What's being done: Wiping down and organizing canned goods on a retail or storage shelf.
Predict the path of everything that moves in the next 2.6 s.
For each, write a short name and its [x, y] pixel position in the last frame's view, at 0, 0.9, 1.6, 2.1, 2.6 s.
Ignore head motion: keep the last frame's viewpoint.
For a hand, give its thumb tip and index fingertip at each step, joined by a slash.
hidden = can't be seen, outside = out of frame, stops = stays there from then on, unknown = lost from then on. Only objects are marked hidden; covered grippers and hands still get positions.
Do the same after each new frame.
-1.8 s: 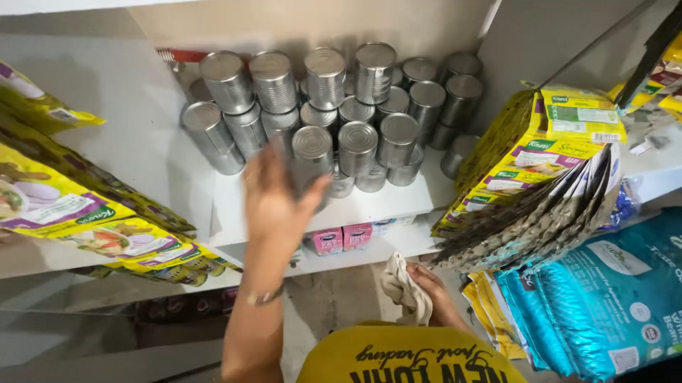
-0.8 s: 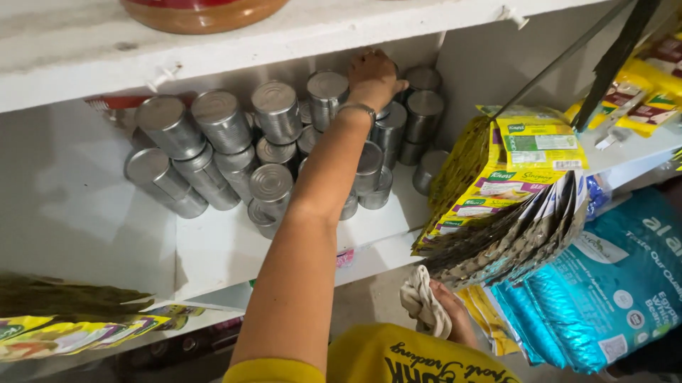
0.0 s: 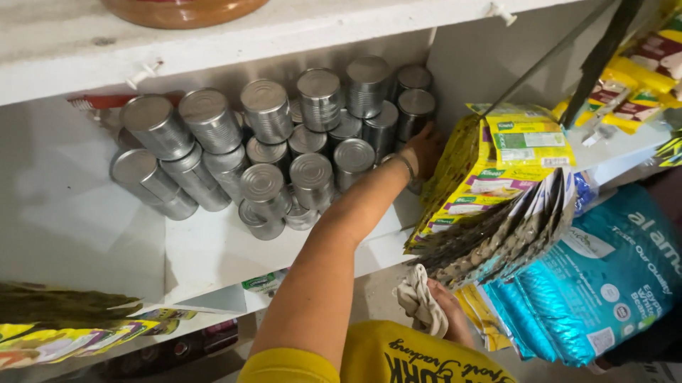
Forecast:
off-white cloth: [420, 301] [424, 305] [425, 305] [403, 299] [373, 244]
silver tin can: [420, 170] [419, 67] [419, 69] [396, 101] [396, 101]
left hand: [428, 177]/[444, 155] [420, 82]/[421, 50] [422, 83]/[422, 52] [435, 216]/[441, 170] [311, 297]/[293, 269]
right hand: [433, 282]/[415, 282] [436, 288]/[419, 286] [440, 290]/[422, 284] [414, 278]/[394, 280] [384, 233]/[379, 230]

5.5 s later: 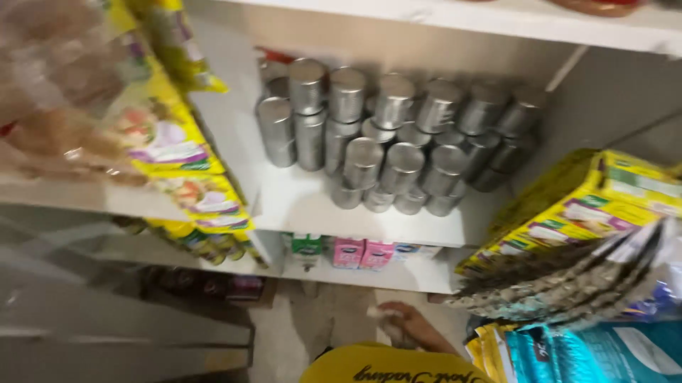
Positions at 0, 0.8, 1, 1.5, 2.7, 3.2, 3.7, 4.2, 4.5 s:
off-white cloth: [388, 323] [418, 279] [425, 268] [366, 241] [402, 271] [404, 269] [397, 273] [410, 274] [420, 276]
silver tin can: [362, 162] [339, 162] [341, 201] [358, 260] [260, 197] stops
silver tin can: [346, 95] [346, 95] [346, 95] [346, 95] [320, 98] [309, 122] [300, 207] stops
silver tin can: [340, 136] [340, 136] [340, 136] [340, 136] [340, 136] [340, 136] [340, 136] [340, 136] [320, 142]
right hand: [386, 319]/[379, 312] [433, 262]/[416, 245] [433, 255]/[430, 243] [366, 250]/[358, 242] [403, 263]/[401, 253] [399, 260]/[396, 250] [392, 261]/[390, 253] [407, 265]/[405, 257] [419, 269]/[418, 261]

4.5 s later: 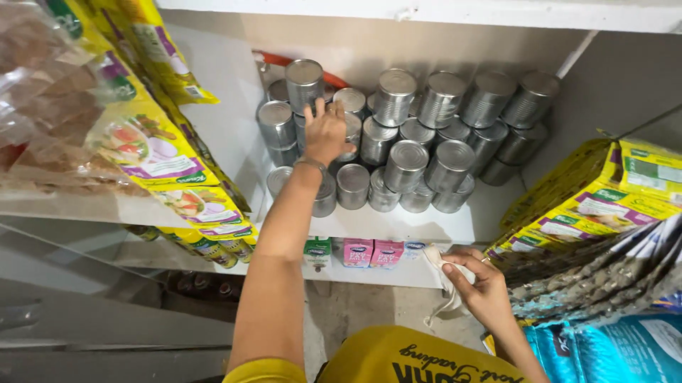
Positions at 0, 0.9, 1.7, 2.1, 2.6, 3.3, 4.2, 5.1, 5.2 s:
off-white cloth: [445, 277] [375, 232] [383, 264] [408, 277] [466, 239] [399, 251] [417, 253] [398, 294] [403, 291]
silver tin can: [345, 133] [384, 256] [376, 254] [374, 255] [385, 264] [368, 251] [392, 272] [374, 232] [362, 217]
left hand: [351, 149]/[337, 102] [401, 269]/[375, 218] [390, 274]/[358, 213] [389, 271]/[355, 212] [395, 281]/[363, 218] [389, 267]/[358, 225] [402, 276]/[392, 262] [393, 248]/[357, 218] [380, 232]/[342, 206]
right hand: [445, 269]/[444, 260] [397, 242]/[396, 231] [403, 268]/[395, 262] [403, 269]/[397, 264] [406, 257]/[395, 250] [402, 262]/[400, 248] [424, 247]/[413, 231] [407, 264]/[388, 260] [410, 263]/[394, 256]

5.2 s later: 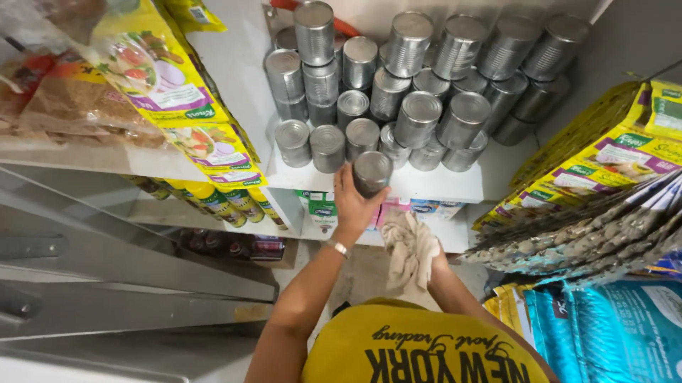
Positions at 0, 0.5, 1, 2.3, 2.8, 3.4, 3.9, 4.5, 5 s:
off-white cloth: [409, 251] [405, 233] [431, 248] [386, 197] [380, 223] [429, 239] [418, 271] [416, 276] [421, 262]
silver tin can: [314, 33] [314, 33] [316, 27] [384, 220] [378, 213] [401, 222] [392, 224] [323, 175] [332, 161]
left hand: [389, 190]/[352, 163] [387, 182]/[349, 157] [344, 52]/[282, 30] [396, 236]/[371, 194] [395, 237]/[371, 193] [410, 231]/[400, 213] [410, 244]/[379, 207] [345, 186]/[304, 165] [341, 148]/[305, 124]
right hand: [417, 224]/[402, 217] [419, 210]/[401, 205] [456, 226]/[435, 219] [398, 207]/[396, 201] [401, 231]/[393, 223] [434, 214]/[428, 198] [418, 236]/[398, 231] [418, 248]/[400, 246] [422, 237]/[407, 230]

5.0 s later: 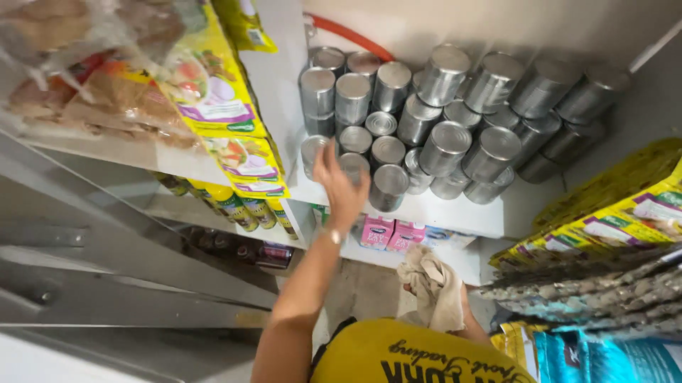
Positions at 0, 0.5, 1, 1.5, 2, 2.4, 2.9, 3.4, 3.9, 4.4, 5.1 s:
off-white cloth: [432, 289] [452, 295] [451, 263] [431, 293] [420, 243] [463, 285] [417, 253] [444, 278] [433, 276] [424, 310] [436, 303]
silver tin can: [353, 98] [349, 90] [412, 134] [414, 231] [410, 240] [417, 254] [408, 254] [421, 266] [414, 270] [400, 255] [440, 222]
left hand: [363, 167]/[330, 141] [363, 110]/[337, 56] [431, 165]/[379, 91] [427, 261]/[399, 206] [413, 266]/[403, 212] [415, 278]/[408, 224] [415, 280]/[400, 225] [417, 271]/[413, 247] [417, 273]/[416, 254] [410, 264]/[380, 233] [454, 245]/[423, 204]
right hand: [434, 264]/[420, 255] [461, 281]/[455, 269] [444, 241]/[439, 230] [434, 252]/[425, 242] [431, 257]/[429, 248] [429, 250]/[425, 241] [429, 260]/[426, 252] [450, 259]/[442, 237] [438, 259]/[434, 244] [431, 268]/[413, 259] [435, 271]/[427, 263]

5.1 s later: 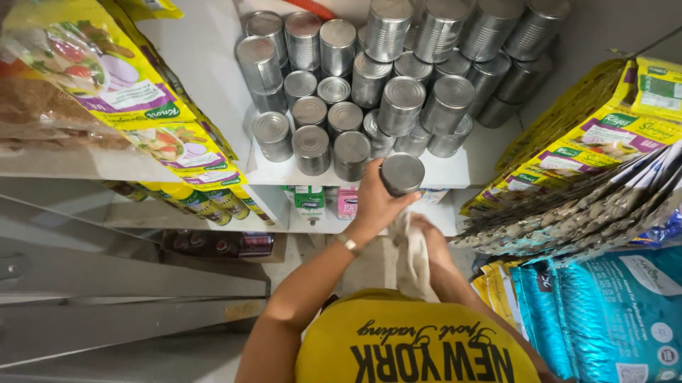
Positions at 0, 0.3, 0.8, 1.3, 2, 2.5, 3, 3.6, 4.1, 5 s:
off-white cloth: [413, 255] [413, 230] [412, 219] [424, 226] [452, 227] [380, 171] [366, 202] [393, 178] [394, 199] [406, 213]
silver tin can: [402, 176] [398, 162] [400, 155] stops
silver tin can: [260, 63] [260, 63] [260, 63] [253, 53] [259, 50] [357, 178] [357, 200] [353, 201] [372, 206] [380, 211]
left hand: [418, 196]/[383, 160] [415, 180]/[383, 150] [318, 98]/[273, 82] [282, 68]/[230, 60] [285, 67]/[234, 59] [369, 196]/[345, 155] [365, 222]/[347, 177] [375, 222]/[337, 183] [377, 210]/[363, 190] [382, 213]/[376, 197]
right hand: [409, 225]/[400, 219] [422, 198]/[412, 196] [429, 188]/[413, 184] [442, 197]/[426, 193] [476, 200]/[459, 187] [382, 181]/[383, 161] [380, 214]/[372, 204] [393, 204]/[393, 196] [407, 198]/[408, 174] [409, 196]/[404, 171]

